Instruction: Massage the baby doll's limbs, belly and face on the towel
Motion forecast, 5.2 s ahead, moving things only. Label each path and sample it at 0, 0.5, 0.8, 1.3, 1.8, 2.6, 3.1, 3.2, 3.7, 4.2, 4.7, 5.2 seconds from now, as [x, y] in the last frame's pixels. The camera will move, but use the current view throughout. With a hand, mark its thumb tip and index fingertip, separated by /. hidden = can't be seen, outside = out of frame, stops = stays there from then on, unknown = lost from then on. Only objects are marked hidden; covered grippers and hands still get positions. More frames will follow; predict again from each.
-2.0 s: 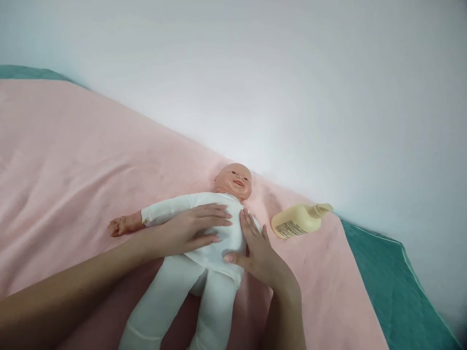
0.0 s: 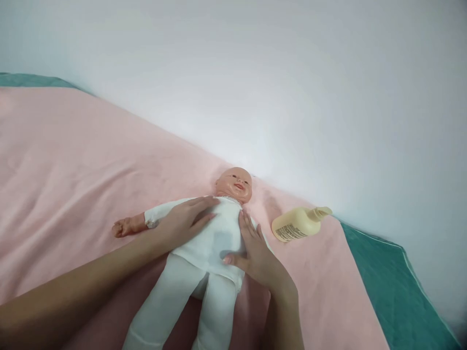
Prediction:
baby doll in white outfit: [215, 246] [215, 246] [215, 246] [215, 246] [215, 246] [215, 246] [215, 246] [215, 246] [213, 245] [209, 253] [207, 260] [208, 262]
left hand: [213, 213]/[219, 202] [223, 271]/[238, 269] [224, 251]/[239, 226] [199, 205]/[209, 195] [197, 209]/[208, 196] [197, 207]/[208, 196] [194, 205]/[207, 194] [183, 206]/[194, 191] [133, 229]/[126, 219] [134, 216]/[124, 187] [206, 266]/[220, 237] [170, 235]/[172, 208]
right hand: [221, 251]/[240, 211] [231, 259]/[246, 215] [230, 260]/[247, 215] [225, 254]/[237, 213] [200, 249]/[206, 214] [220, 242]/[242, 212] [246, 248]/[245, 227] [265, 264]/[262, 245] [290, 295]/[285, 287] [295, 289]/[304, 272] [227, 280]/[232, 249] [268, 280]/[278, 258]

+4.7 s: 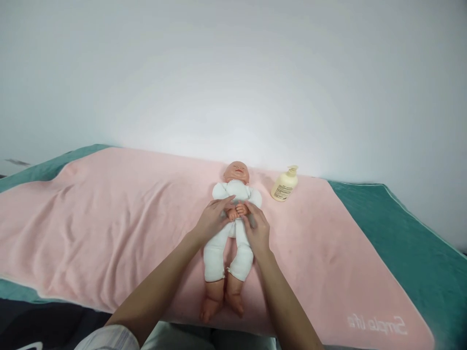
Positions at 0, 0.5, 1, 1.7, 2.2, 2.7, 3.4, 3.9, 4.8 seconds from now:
left hand: [233, 215]/[236, 196] [210, 200]/[205, 189] [175, 196]/[177, 195] [227, 210]/[229, 205] [230, 212]/[234, 209] [186, 190]/[185, 188] [195, 194]/[192, 191] [224, 211]/[230, 208] [215, 202]/[212, 194]
right hand: [245, 214]/[244, 201] [267, 208]/[271, 199] [292, 213]/[292, 210] [256, 212]/[262, 201] [246, 216]/[242, 208] [283, 209]/[293, 204] [289, 210]/[291, 207] [249, 216]/[249, 206] [266, 209]/[274, 202]

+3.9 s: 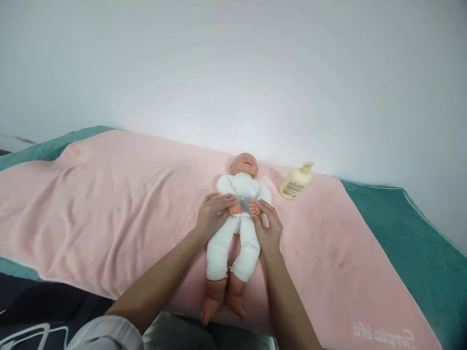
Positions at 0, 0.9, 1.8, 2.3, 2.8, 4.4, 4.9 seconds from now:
left hand: [230, 206]/[237, 203] [221, 196]/[218, 187] [189, 188]/[190, 185] [232, 208]/[239, 199] [235, 209]/[244, 202] [189, 203]/[184, 199] [194, 196]/[189, 187]
right hand: [257, 213]/[257, 203] [276, 207]/[285, 200] [297, 212]/[300, 210] [266, 210]/[273, 202] [252, 214]/[249, 207] unknown

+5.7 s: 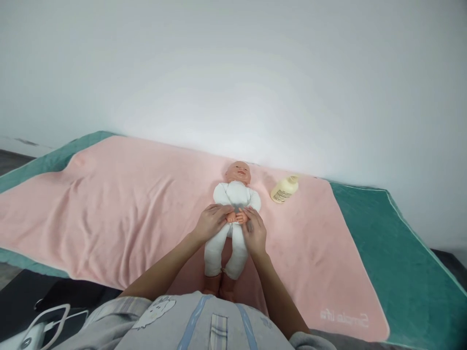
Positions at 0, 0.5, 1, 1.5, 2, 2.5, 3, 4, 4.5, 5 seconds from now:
left hand: [227, 215]/[232, 209] [186, 204]/[181, 199] [183, 201]/[179, 193] [227, 210]/[230, 203] [228, 212]/[233, 206] unknown
right hand: [245, 219]/[245, 209] [286, 217]/[283, 217] [285, 219]/[284, 216] [257, 216]/[260, 205] [247, 218]/[246, 207] [284, 219]/[286, 216] [283, 221]/[284, 218] [242, 218]/[239, 208] [269, 216]/[275, 208] [288, 219]/[286, 216]

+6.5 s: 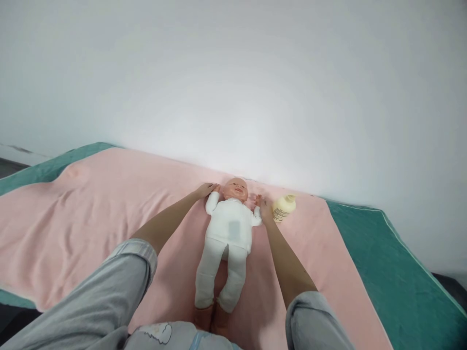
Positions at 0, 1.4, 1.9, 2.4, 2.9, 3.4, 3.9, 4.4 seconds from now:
left hand: [219, 183]/[218, 189] [193, 219]/[183, 206] [217, 180]/[216, 183] [223, 185]/[219, 192] [214, 188]/[210, 187] [192, 235]/[192, 223] [192, 237]/[189, 224] [207, 187]/[205, 189]
right hand: [255, 193]/[257, 190] [273, 240]/[276, 230] [265, 192]/[260, 193] [258, 192]/[255, 196] [266, 205]/[266, 199] [264, 250]/[270, 237] [260, 255]/[267, 245] [274, 212]/[274, 205]

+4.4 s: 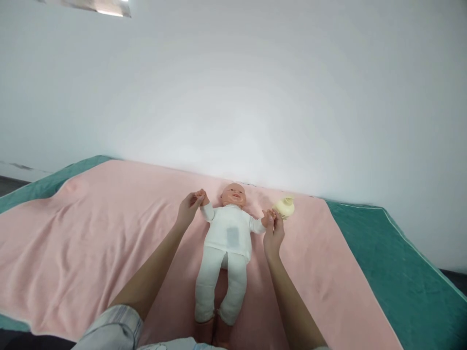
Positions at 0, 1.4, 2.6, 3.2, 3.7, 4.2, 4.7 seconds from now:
left hand: [203, 194]/[202, 197] [197, 217]/[194, 212] [211, 187]/[209, 185] [214, 191]/[214, 191] [201, 203]/[197, 195] [185, 244]/[180, 232] [175, 226]/[173, 222]
right hand: [271, 216]/[272, 209] [259, 230]/[263, 220] unknown

